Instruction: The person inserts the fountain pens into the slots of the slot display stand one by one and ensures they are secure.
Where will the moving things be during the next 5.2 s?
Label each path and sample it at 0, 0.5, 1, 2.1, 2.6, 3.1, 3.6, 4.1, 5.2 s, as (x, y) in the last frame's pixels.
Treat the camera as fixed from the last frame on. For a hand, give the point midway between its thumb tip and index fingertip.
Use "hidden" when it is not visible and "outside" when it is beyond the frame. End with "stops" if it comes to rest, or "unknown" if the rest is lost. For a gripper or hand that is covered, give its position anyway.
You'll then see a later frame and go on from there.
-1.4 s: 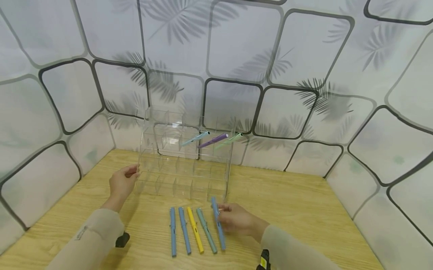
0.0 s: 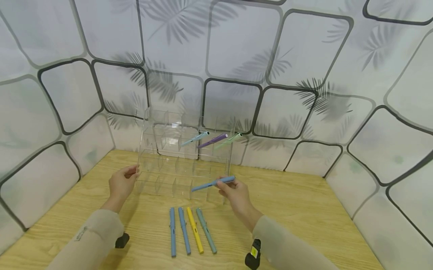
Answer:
blue fountain pen: (213, 184) (215, 167) (207, 155) (196, 156) (194, 159) stops
right hand: (218, 181) (219, 165) (211, 154) (199, 152) (195, 155) (197, 155) (202, 153) (202, 157) (201, 157)

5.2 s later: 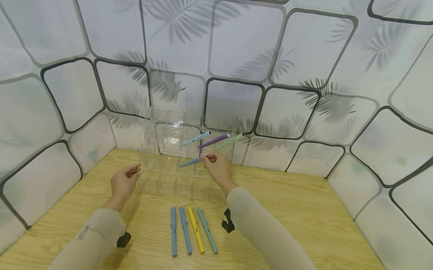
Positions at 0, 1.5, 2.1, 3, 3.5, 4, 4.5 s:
right hand: (203, 157) (202, 157) (204, 155) (213, 185) (209, 209) (204, 218) (204, 221)

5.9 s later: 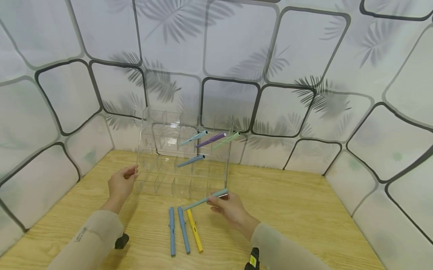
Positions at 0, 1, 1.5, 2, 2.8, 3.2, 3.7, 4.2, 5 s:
teal green fountain pen: (206, 200) (226, 166) (222, 158) (214, 157) (210, 162) stops
right hand: (210, 195) (234, 164) (229, 155) (218, 154) (212, 159) (211, 158) (213, 158) stops

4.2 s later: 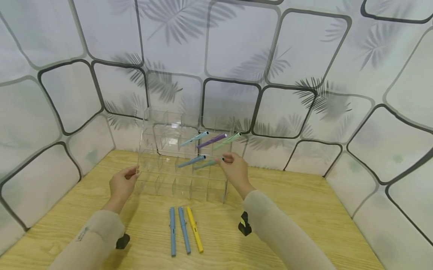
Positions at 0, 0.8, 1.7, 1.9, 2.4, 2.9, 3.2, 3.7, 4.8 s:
right hand: (219, 157) (217, 158) (219, 158) (219, 159) (218, 160) (219, 159) (225, 162) (222, 187) (193, 215)

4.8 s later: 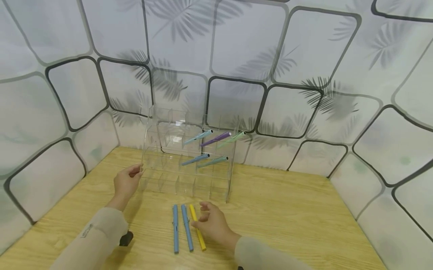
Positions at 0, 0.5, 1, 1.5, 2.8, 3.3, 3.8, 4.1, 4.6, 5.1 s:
yellow fountain pen: (198, 227) (198, 227) (201, 223) (201, 218) (227, 181) (243, 167) (242, 161) (236, 161) (230, 162) (228, 162)
right hand: (196, 213) (196, 217) (197, 216) (197, 209) (236, 178) (251, 164) (249, 158) (242, 159) (235, 162) (233, 161)

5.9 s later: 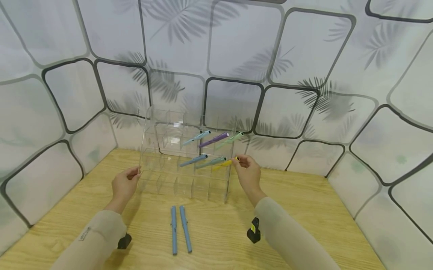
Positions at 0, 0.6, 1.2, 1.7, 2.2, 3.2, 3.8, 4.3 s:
right hand: (234, 158) (233, 158) (234, 158) (238, 160) (239, 179) (194, 207) (184, 211) (184, 215)

